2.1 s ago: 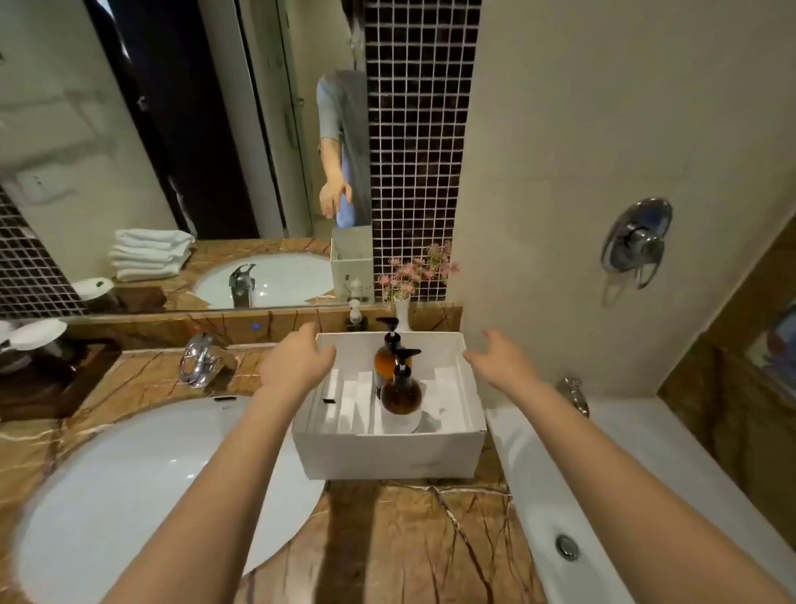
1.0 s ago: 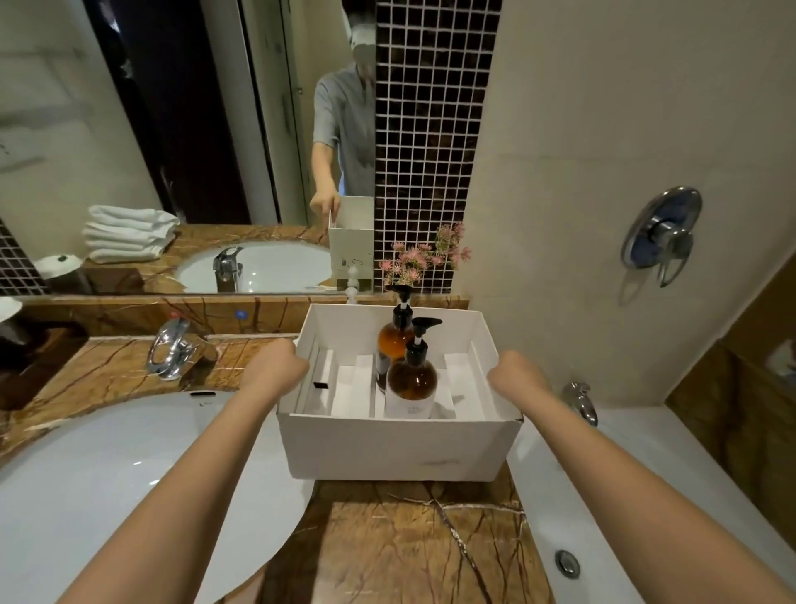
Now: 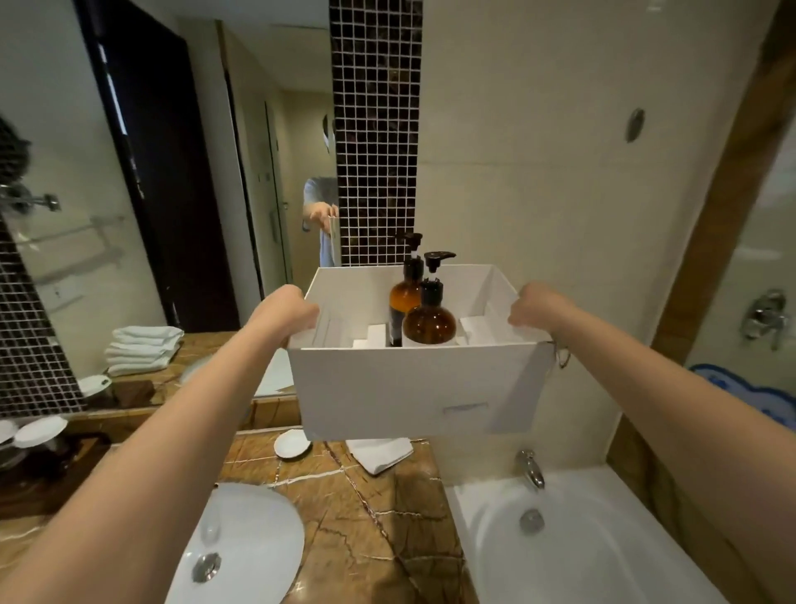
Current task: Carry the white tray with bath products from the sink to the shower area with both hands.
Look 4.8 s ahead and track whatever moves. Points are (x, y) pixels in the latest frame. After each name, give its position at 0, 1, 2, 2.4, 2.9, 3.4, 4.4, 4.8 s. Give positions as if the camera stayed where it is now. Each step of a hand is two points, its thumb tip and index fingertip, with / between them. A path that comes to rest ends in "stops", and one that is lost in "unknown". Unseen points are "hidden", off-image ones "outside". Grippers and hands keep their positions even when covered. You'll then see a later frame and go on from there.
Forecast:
white tray: (419, 351) outside hidden hidden hidden hidden hidden hidden
amber pump bottle with black label: (407, 301) outside hidden hidden hidden hidden hidden hidden
amber pump bottle with white label: (430, 326) outside hidden hidden hidden hidden hidden hidden
left hand: (307, 319)/(304, 320) (594, 355)/(590, 351) unknown
right hand: (515, 317)/(518, 313) outside unknown

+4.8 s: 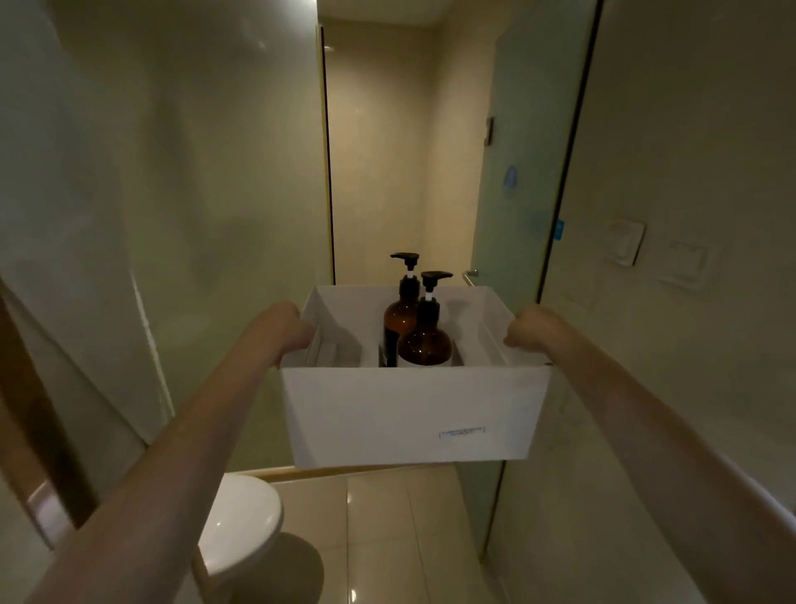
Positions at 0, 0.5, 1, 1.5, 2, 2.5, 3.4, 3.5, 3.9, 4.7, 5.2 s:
white tray: (413, 375) (417, 316) (417, 284) (401, 264) (399, 250) (400, 236) (384, 221) (381, 219) (367, 215) (328, 219) (303, 222)
amber pump bottle with black label: (400, 323) (405, 280) (407, 258) (398, 242) (395, 232) (396, 221) (380, 210) (377, 208) (361, 205) (314, 212) (287, 216)
amber pump bottle with white label: (425, 347) (422, 298) (422, 272) (408, 255) (404, 243) (404, 230) (387, 217) (383, 214) (368, 210) (325, 214) (300, 217)
left hand: (308, 339)/(300, 344) (343, 288)/(337, 292) (358, 268)/(356, 269) (359, 246)/(356, 247) (359, 235)/(359, 235) (367, 225)/(367, 224) (356, 213)/(356, 213) (353, 211)/(353, 211) (341, 209)/(343, 209) (308, 216)/(309, 216) (286, 220)/(286, 221)
right hand: (508, 339)/(513, 332) (481, 293)/(486, 292) (466, 264)/(465, 265) (445, 252)/(450, 254) (435, 239)/(439, 241) (431, 226)/(433, 229) (408, 214)/(409, 215) (404, 211)/(406, 212) (386, 207)/(386, 209) (330, 211)/(328, 213) (301, 214)/(298, 216)

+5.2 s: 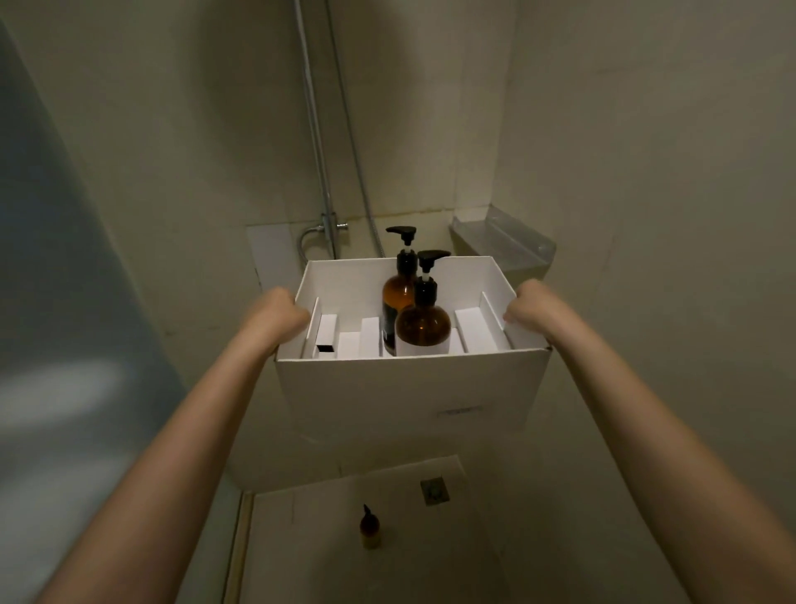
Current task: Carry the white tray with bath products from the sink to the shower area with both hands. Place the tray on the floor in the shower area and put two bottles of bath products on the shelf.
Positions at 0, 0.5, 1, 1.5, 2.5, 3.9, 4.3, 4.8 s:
white tray: (412, 352) (398, 366) (372, 422) (372, 479) (379, 573) (382, 602) stops
amber pump bottle with black label: (399, 299) (385, 324) (363, 388) (367, 453) (377, 549) (380, 577) (381, 574) (381, 582)
amber pump bottle with white label: (423, 329) (408, 354) (381, 421) (380, 482) (386, 577) (388, 601) (389, 603) outside
left hand: (299, 319)/(299, 321) (295, 360)/(295, 367) (285, 428)/(288, 431) (305, 493)/(307, 494) (330, 589)/(328, 595) (360, 600)/(350, 581) (389, 582)/(379, 566) (387, 598)/(380, 571)
right hand: (512, 313)/(514, 311) (481, 327)/(479, 329) (442, 395)/(445, 397) (430, 459)/(432, 460) (424, 556)/(427, 561) (393, 603)/(399, 572) outside/(384, 593) outside/(398, 585)

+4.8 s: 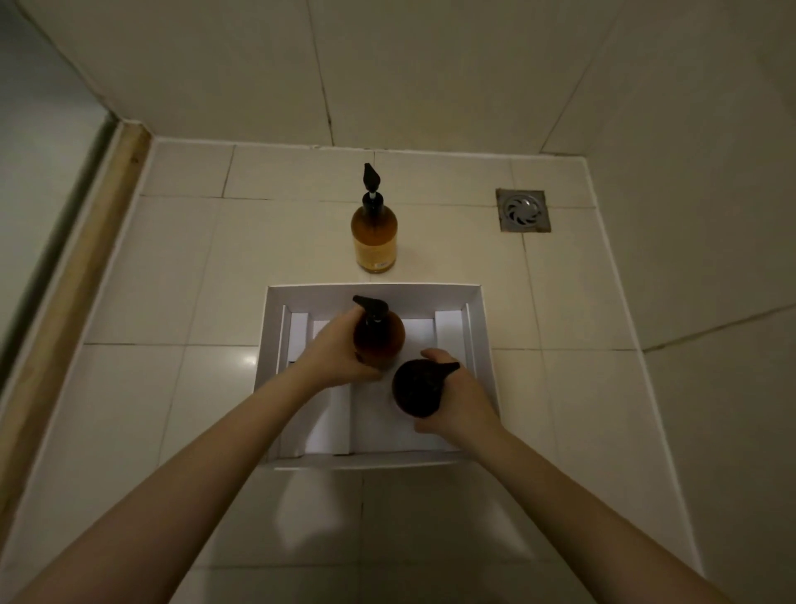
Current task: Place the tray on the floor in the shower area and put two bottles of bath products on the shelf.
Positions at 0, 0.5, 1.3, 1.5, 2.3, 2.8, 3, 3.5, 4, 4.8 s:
amber pump bottle with black label: (379, 336) (362, 341) (220, 104) outside hidden hidden hidden hidden hidden hidden
amber pump bottle with white label: (419, 387) (418, 374) (470, 113) (478, 30) hidden hidden hidden hidden hidden hidden
left hand: (389, 369)/(383, 315) (384, 374)/(362, 316) (256, 166)/(231, 60) (257, 53)/outside unknown
right hand: (406, 424)/(419, 350) (399, 412)/(416, 353) (446, 160)/(458, 36) (462, 72)/outside unknown

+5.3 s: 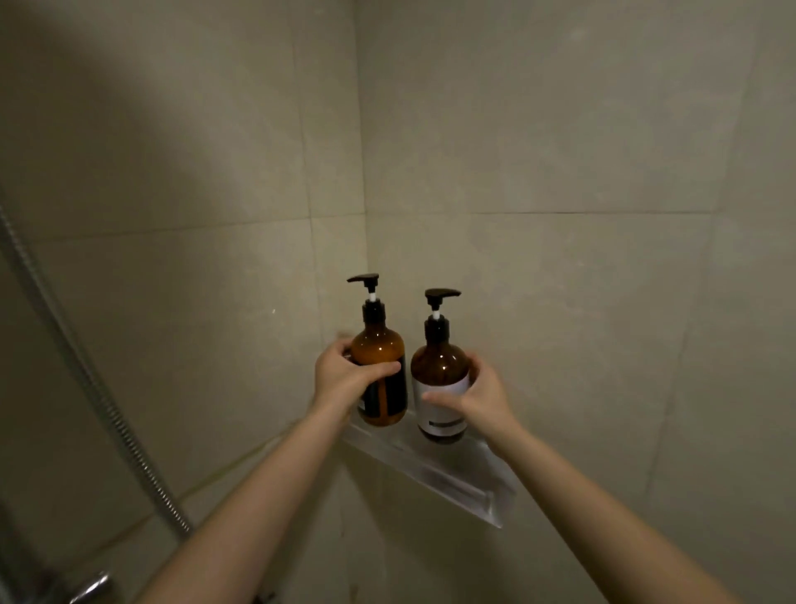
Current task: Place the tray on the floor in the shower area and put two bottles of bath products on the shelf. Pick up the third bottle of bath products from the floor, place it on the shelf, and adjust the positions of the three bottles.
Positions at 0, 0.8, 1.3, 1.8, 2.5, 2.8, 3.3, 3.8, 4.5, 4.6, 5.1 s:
amber pump bottle with black label: (378, 371) (381, 388) (379, 388) (375, 381) stops
amber pump bottle with white label: (440, 387) (428, 403) (426, 403) (415, 386) stops
left hand: (400, 363)/(366, 341) (398, 382)/(371, 361) (396, 384)/(366, 356) (377, 365)/(338, 320) (148, 506)/(35, 407) outside outside outside outside outside outside
right hand: (418, 395)/(442, 355) (403, 405)/(433, 373) (400, 406)/(434, 375) (437, 385)/(474, 331) (258, 487)/(263, 345) outside/(148, 509) outside outside outside outside outside

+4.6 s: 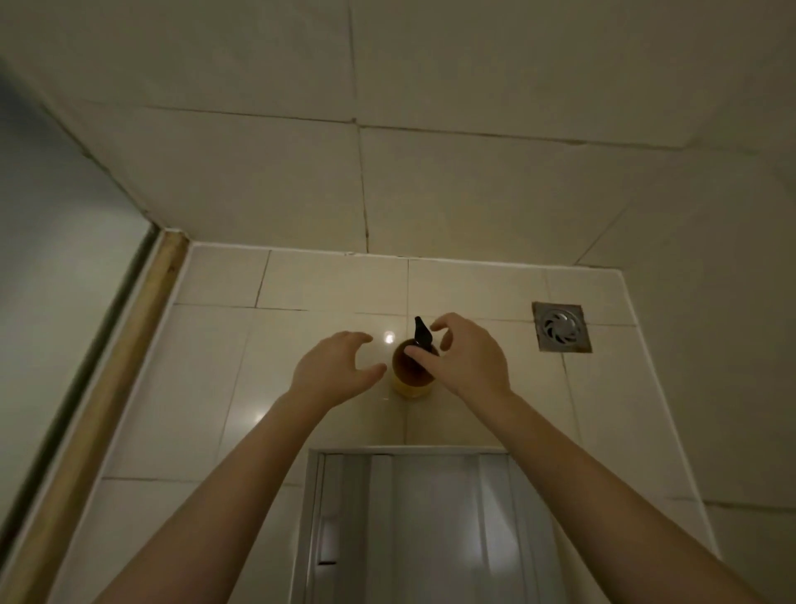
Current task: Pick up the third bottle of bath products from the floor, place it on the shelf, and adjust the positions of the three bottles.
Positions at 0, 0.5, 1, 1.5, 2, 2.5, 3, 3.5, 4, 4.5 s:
amber pump bottle with yellow label: (413, 366) (419, 364) (554, 153) hidden hidden hidden hidden hidden hidden hidden
left hand: (385, 365)/(368, 332) (428, 385)/(421, 343) (558, 228)/(537, 109) unknown
right hand: (405, 347)/(430, 327) (426, 345)/(419, 334) outside unknown

